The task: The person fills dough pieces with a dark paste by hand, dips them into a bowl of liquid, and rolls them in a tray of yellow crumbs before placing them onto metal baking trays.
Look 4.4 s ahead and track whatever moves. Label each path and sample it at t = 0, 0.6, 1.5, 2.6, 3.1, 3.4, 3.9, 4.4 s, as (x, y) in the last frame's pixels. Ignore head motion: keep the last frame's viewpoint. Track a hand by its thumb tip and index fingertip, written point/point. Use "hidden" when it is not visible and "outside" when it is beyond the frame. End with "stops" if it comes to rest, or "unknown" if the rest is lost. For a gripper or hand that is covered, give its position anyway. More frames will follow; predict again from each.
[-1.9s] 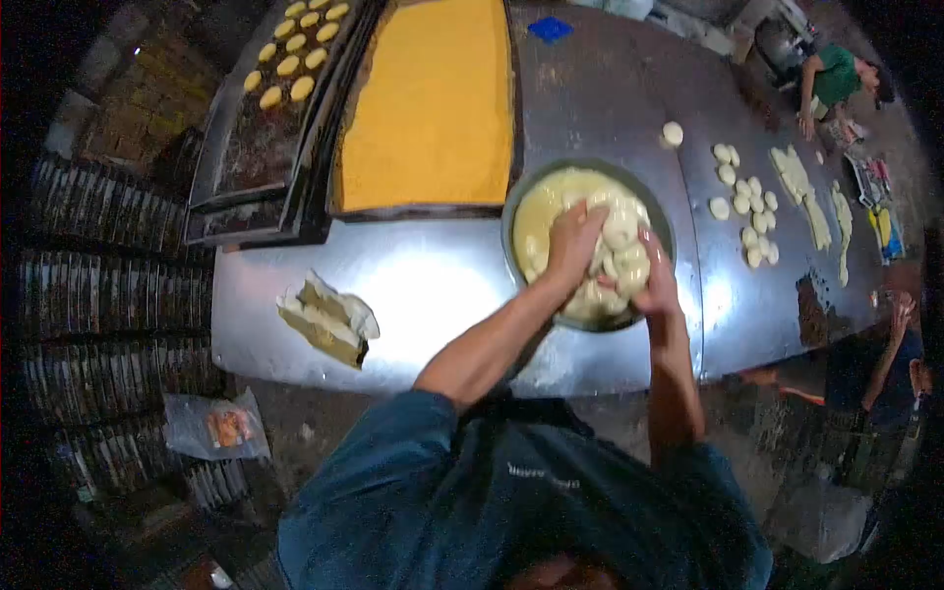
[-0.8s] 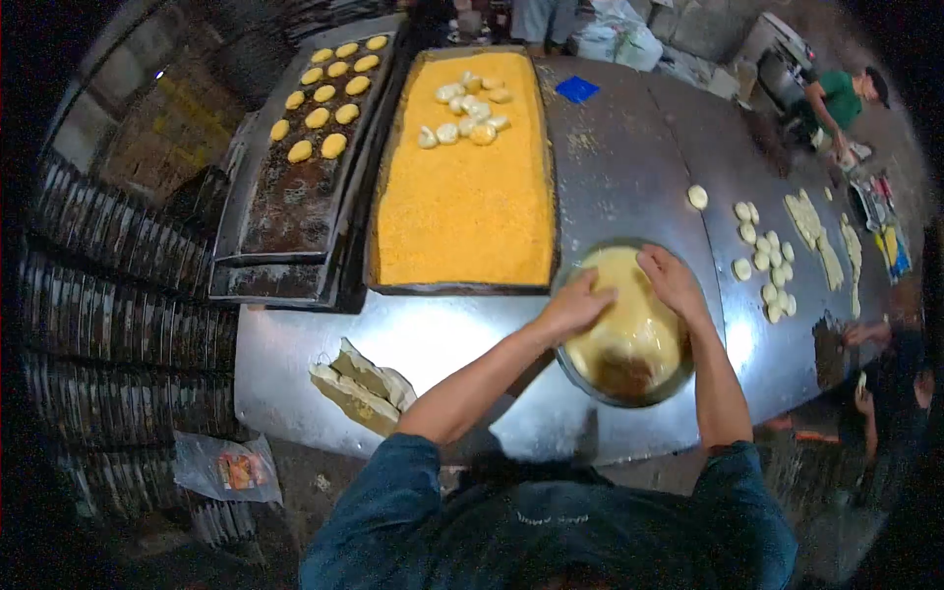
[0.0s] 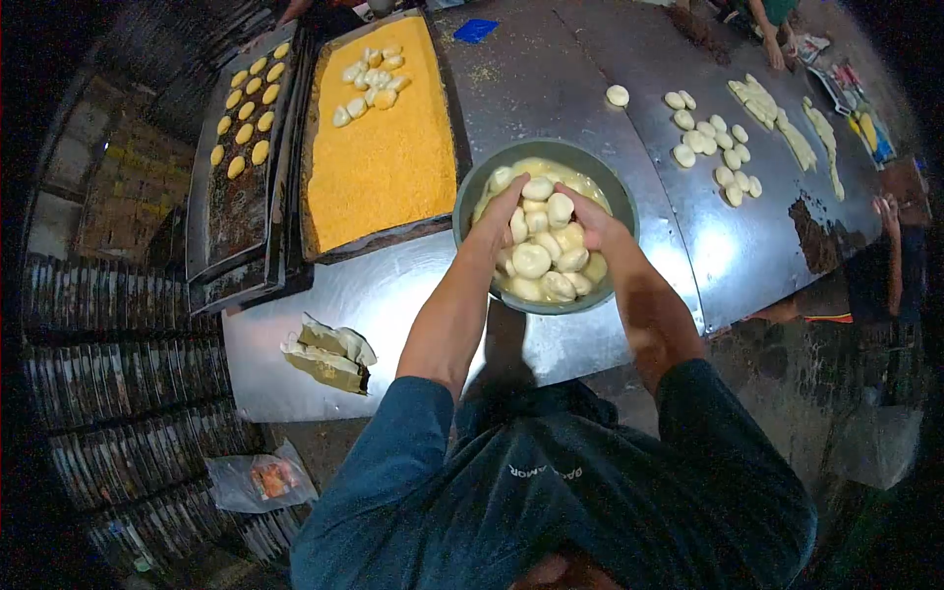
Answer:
bunch of white dough balls: (543, 236) (568, 228) (380, 117) (374, 123) (374, 123) (374, 123) hidden hidden
bunch of white dough balls: hidden hidden hidden (535, 242) (560, 220) (574, 230) (364, 94) (376, 127)
left hand: (530, 177)/(546, 190) (552, 173)/(557, 175) (369, 118)/(368, 115) (528, 192)/(538, 201) (543, 183)/(547, 182) (544, 188)/(548, 183) (347, 89)/(347, 93) (529, 208)/(525, 209)
right hand: (553, 184)/(532, 201) (580, 175)/(551, 182) (416, 71)/(416, 83) (546, 193)/(527, 216) (564, 194)/(549, 195) (562, 215)/(557, 200) (397, 49)/(400, 62) (539, 200)/(552, 196)

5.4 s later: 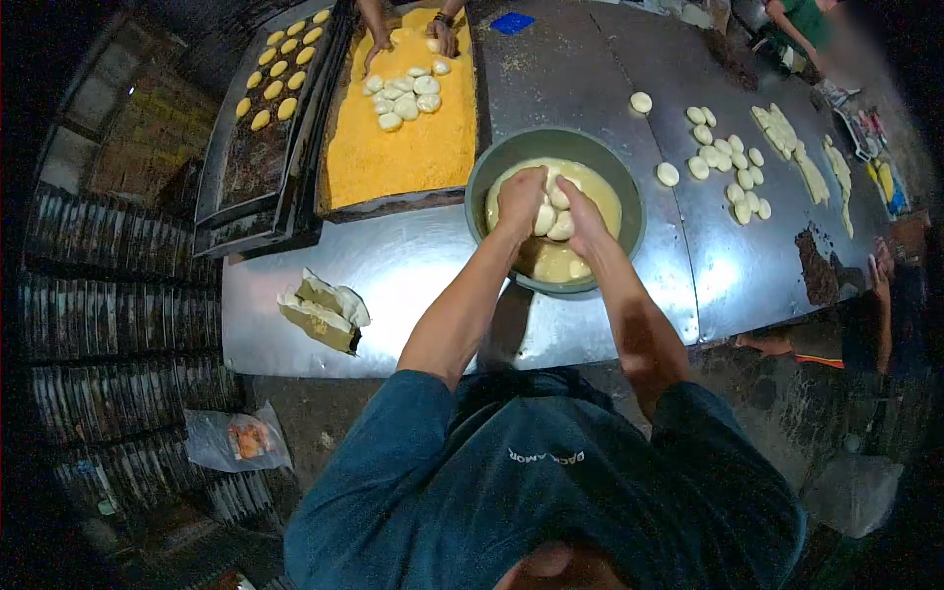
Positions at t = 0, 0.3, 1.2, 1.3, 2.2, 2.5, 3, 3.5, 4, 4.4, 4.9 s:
bunch of white dough balls: (553, 209) (581, 212) (402, 120) (402, 120) (402, 120) (402, 120) (402, 120) hidden hidden hidden hidden
bunch of white dough balls: hidden hidden hidden hidden (556, 255) (565, 235) (579, 228) (393, 113) (377, 96) hidden hidden
left hand: (541, 170)/(546, 177) (565, 174)/(569, 178) (488, 128)/(491, 120) (534, 164)/(534, 158) (552, 219)/(552, 242) (556, 197)/(559, 212) (572, 186)/(577, 198) (355, 110)/(379, 118) (365, 121)/(375, 121) (363, 135)/(366, 134) (358, 90)/(376, 99)
right hand: (560, 177)/(542, 183) (574, 182)/(565, 185) (492, 108)/(489, 104) (541, 159)/(548, 159) (548, 219)/(543, 241) (562, 196)/(547, 213) (583, 188)/(560, 198) (439, 93)/(438, 101) (399, 100)/(399, 106) (385, 115)/(386, 119) (415, 71)/(417, 82)

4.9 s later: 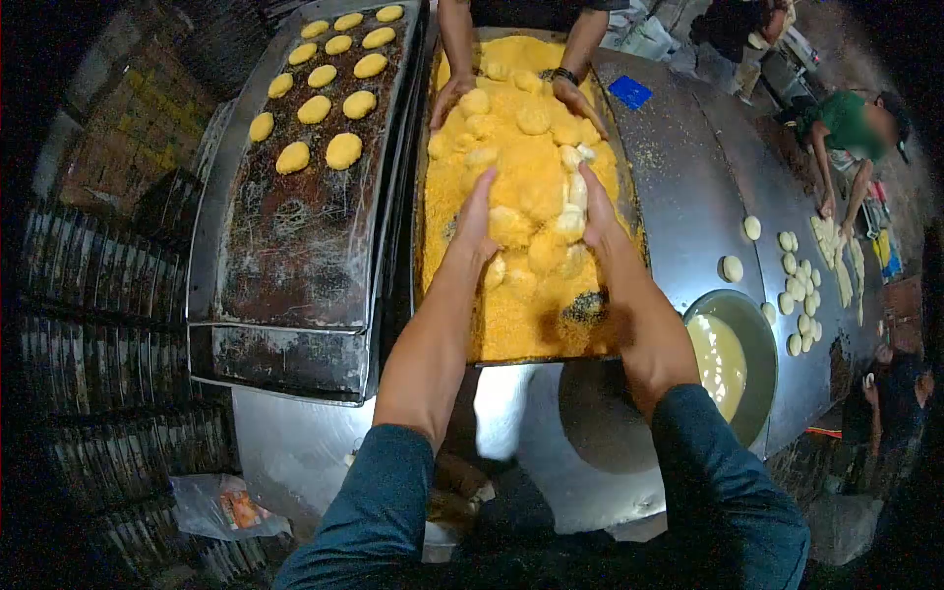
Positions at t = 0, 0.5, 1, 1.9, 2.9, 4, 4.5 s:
left hand: (498, 165)/(502, 177) (513, 221)/(506, 222) (527, 269)/(530, 258) (483, 206)/(464, 199) (495, 314)/(484, 312) (460, 230)/(467, 228) (486, 276)/(483, 272)
right hand: (587, 160)/(565, 167) (606, 208)/(587, 206) (565, 256)/(543, 250) (596, 206)/(606, 197) (563, 299)/(577, 306) (592, 213)/(603, 201) (560, 277)/(575, 263)

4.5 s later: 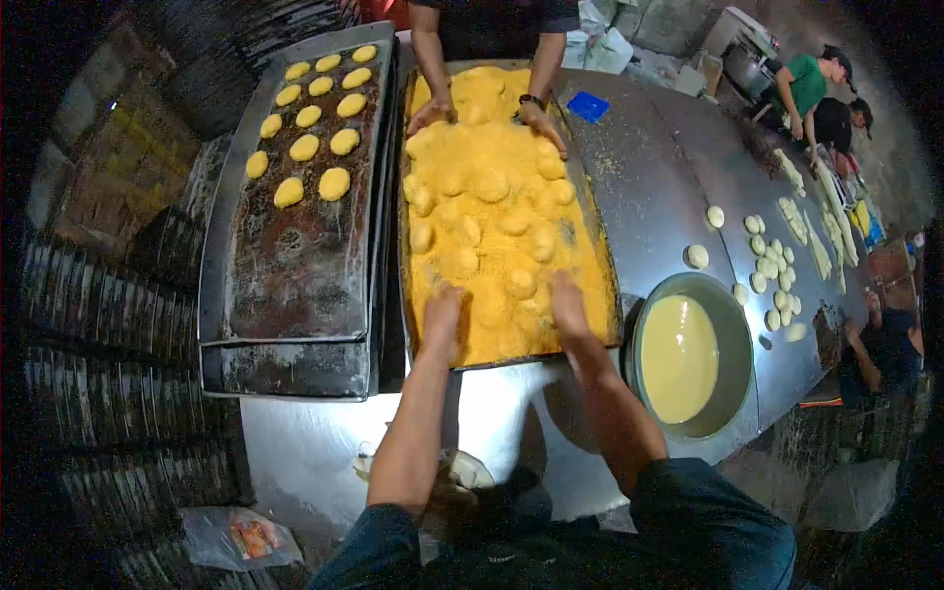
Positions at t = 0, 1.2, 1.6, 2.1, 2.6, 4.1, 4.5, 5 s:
crumb-coated dough ball: hidden hidden hidden hidden hidden (514, 299) (442, 323) (254, 293)
crumb-coated dough ball: hidden hidden hidden hidden hidden (551, 258) (562, 284) (306, 282)
left hand: (465, 281)/(463, 280) (475, 218)/(473, 221) (485, 286)/(477, 282) (437, 194)/(424, 198) (449, 234)/(449, 236) (519, 301)/(508, 278) (430, 313)/(434, 294) (248, 287)/(244, 283)
right hand: (534, 281)/(547, 267) (527, 218)/(541, 212) (517, 302)/(533, 289) (550, 186)/(557, 192) (544, 225)/(541, 230) (574, 282)/(567, 253) (543, 293)/(546, 278) (264, 302)/(266, 284)

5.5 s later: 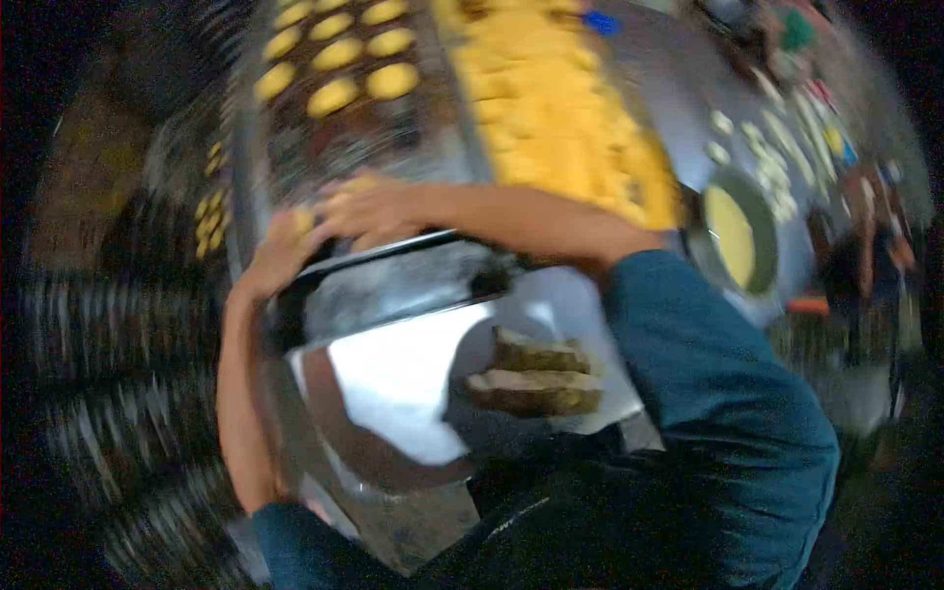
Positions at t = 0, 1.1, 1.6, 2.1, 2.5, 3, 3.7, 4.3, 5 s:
crumb-coated dough ball: (351, 192) (330, 211) (330, 211) (330, 211) (330, 211) (330, 211) (362, 192) (355, 152) hidden
crumb-coated dough ball: hidden (597, 201) (432, 195) (429, 197) (429, 197) (429, 197) (429, 197) (429, 197) hidden
crumb-coated dough ball: hidden (665, 189) (511, 159) (266, 140) (282, 134) (276, 136) (274, 117) (274, 117) hidden
crumb-coated dough ball: hidden hidden hidden hidden hidden hidden hidden (608, 176) (640, 192)
left hand: (325, 238)/(310, 214) (610, 193)/(584, 171) (429, 182)/(418, 178) (240, 212)/(234, 197) (277, 135)/(271, 122) (304, 152)/(279, 123) (368, 217)/(361, 182) (533, 164)/(523, 165) (594, 187)/(580, 172)
right hand: (355, 258)/(322, 237) (682, 177)/(661, 165) (518, 152)/(498, 145) (258, 153)/(264, 125) (316, 112)/(313, 93) (361, 99)/(382, 73) (398, 196)/(408, 191) (623, 174)/(613, 169) (655, 186)/(642, 173)

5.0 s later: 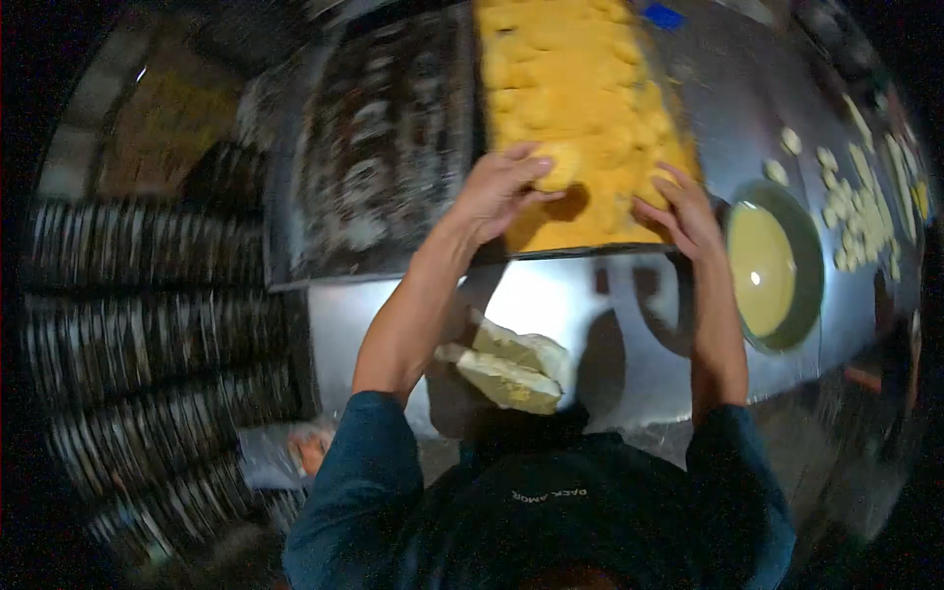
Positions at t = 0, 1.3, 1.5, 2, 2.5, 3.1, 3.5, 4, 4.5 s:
crumb-coated dough ball: (555, 165) (321, 229) stops
crumb-coated dough ball: (655, 187) (361, 219) (369, 214) stops
crumb-coated dough ball: hidden hidden hidden (630, 206) (592, 169) (373, 206) (410, 191) (418, 213) hidden
crumb-coated dough ball: hidden hidden hidden (662, 155) (667, 176) (476, 142) (434, 137) (426, 132) (434, 138)
left hand: (546, 160)/(549, 148) (326, 252)/(321, 226) (404, 227)/(408, 199) (630, 211)/(615, 191) (583, 151)/(588, 147) (346, 183)/(377, 185) (411, 207)/(418, 194) (433, 261)/(440, 224) (547, 103)/(548, 93)
right hand: (658, 178)/(654, 165) (369, 251)/(349, 217) (540, 151)/(547, 139) (681, 158)/(677, 151) (675, 164)/(661, 153) (476, 126)/(459, 116) (419, 138)/(419, 113) (399, 167)/(412, 128) (631, 176)/(633, 166)

